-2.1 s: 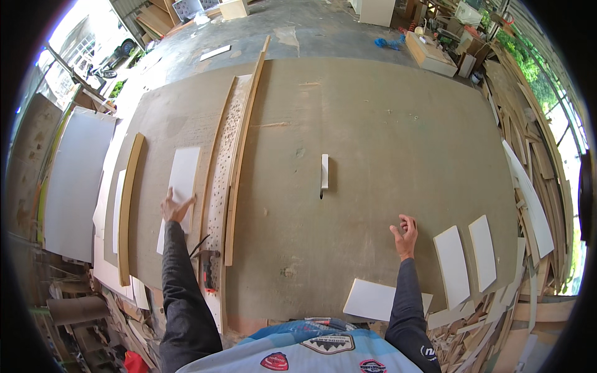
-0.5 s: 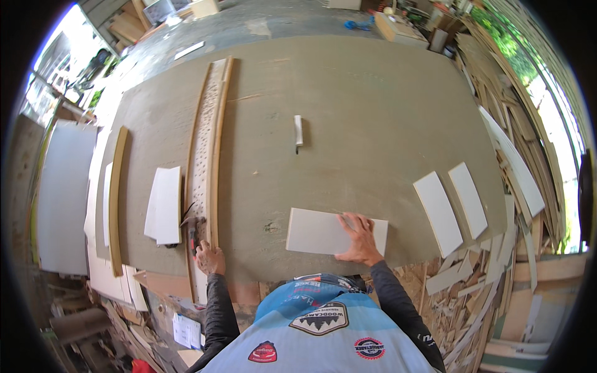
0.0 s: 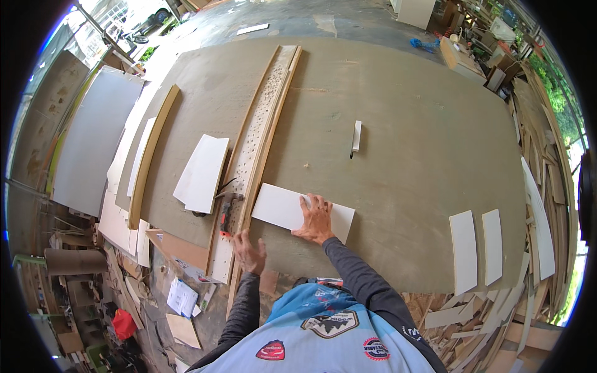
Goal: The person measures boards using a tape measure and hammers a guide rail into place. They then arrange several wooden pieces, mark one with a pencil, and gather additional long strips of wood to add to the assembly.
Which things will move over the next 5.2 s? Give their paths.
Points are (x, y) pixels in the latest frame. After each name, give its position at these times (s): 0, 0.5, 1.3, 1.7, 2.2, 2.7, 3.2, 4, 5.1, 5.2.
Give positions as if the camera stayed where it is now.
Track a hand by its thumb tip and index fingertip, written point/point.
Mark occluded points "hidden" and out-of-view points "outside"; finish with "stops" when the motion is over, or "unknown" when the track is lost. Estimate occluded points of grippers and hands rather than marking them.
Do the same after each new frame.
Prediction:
white rectangular board: (303, 214) (316, 203) (307, 206) (303, 199) (302, 196) (305, 175) (308, 164) hidden hidden hidden
long wooden guide strip: (264, 154) (270, 145) (270, 145) (270, 145) (270, 145) (286, 118) (292, 110) hidden hidden hidden
left hand: (258, 240)/(247, 230) (297, 229)/(287, 207) (301, 234)/(316, 210) (292, 216)/(308, 200) (298, 216)/(302, 191) (302, 196)/(304, 170) (303, 184)/(306, 159) unknown
right hand: (296, 231)/(302, 198) (317, 212)/(334, 205) (323, 233)/(322, 233) (338, 227)/(346, 215) (338, 222)/(345, 213) (391, 225)/(396, 219) (391, 227)/(396, 222) (392, 230)/(397, 224) stops

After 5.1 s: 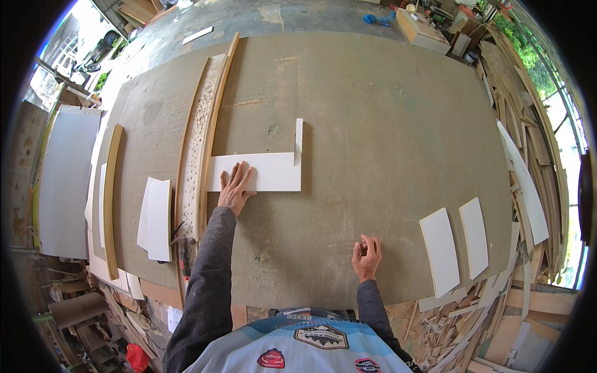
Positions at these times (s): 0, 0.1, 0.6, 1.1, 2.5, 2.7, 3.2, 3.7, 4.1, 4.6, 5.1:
white rectangular board: hidden hidden (254, 165) (253, 159) (263, 116) (255, 109) (149, 176) (149, 211) stops
long wooden guide strip: hidden hidden (211, 127) (212, 124) (222, 93) (209, 135) stops
right hand: (359, 244)/(362, 237) (359, 244)/(362, 237) (360, 244)/(363, 238) (360, 245)/(362, 239) (355, 250)/(362, 245) (357, 249)/(363, 244) (358, 242)/(364, 236) (346, 233)/(352, 227) (465, 276)/(464, 275) (477, 263)/(471, 261) (468, 264)/(481, 261)

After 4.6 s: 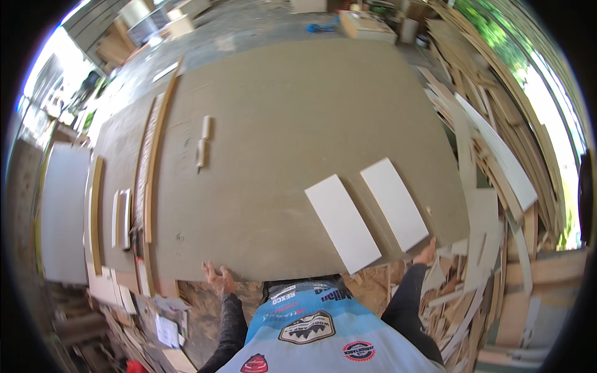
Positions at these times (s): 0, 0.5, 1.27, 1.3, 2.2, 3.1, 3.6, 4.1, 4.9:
white rectangular board: (342, 223) (342, 223) (232, 202) (232, 200) (231, 190) (280, 143) stops
small white offcut strip: (206, 128) (206, 128) (206, 128) (206, 128) (206, 128) (206, 128) (206, 128) (227, 120) (202, 283)
small white offcut strip: (201, 153) (201, 153) (201, 153) (201, 153) (201, 153) (201, 153) (201, 124) (225, 121) (206, 281)
left hand: (222, 269)/(210, 261) (225, 267)/(211, 259) (221, 266)/(210, 253) (221, 265)/(210, 253) (225, 268)/(213, 253) (224, 265)/(215, 251) (228, 271)/(217, 257) (227, 265)/(216, 251) (213, 283)/(212, 279)
right hand: (434, 237)/(429, 237) (403, 236)/(422, 230) (242, 235)/(253, 205) (240, 233)/(251, 203) (240, 222)/(250, 193) (239, 143)/(243, 134) (223, 125)/(221, 120) (249, 125)/(250, 121) (220, 288)/(214, 278)

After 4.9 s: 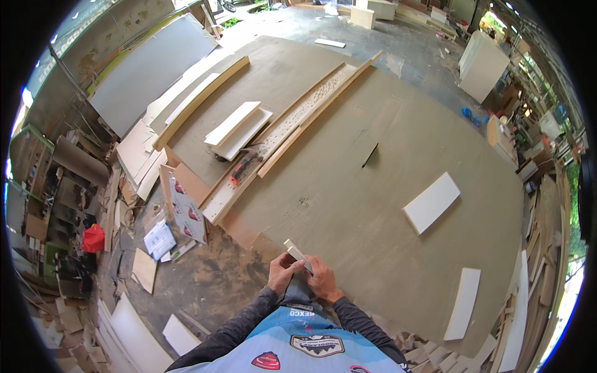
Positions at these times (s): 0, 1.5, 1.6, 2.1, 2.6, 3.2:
white rectangular board: (232, 123) (233, 120) (232, 120) (231, 119) (231, 114) (220, 114)
white rectangular board: (246, 133) (246, 133) (246, 133) (252, 126) (250, 124) (215, 117)
white rectangular board: hidden (226, 128) (226, 128) (241, 138) (241, 136) (216, 120)
small white offcut strip: (298, 255) (184, 142) (184, 142) (184, 142) (184, 142) hidden
small white offcut strip: (298, 255) (188, 148) (188, 148) (188, 148) (188, 148) hidden
left hand: (301, 261)/(301, 255) (231, 140)/(223, 131) (229, 142)/(225, 133) (231, 150)/(234, 137) (221, 141)/(227, 135) (213, 143)/(207, 133)
right hand: (302, 269)/(305, 257) (231, 161)/(244, 159) (230, 158)/(247, 157) (233, 144)/(241, 154) (231, 149)/(240, 154) (216, 152)/(222, 154)

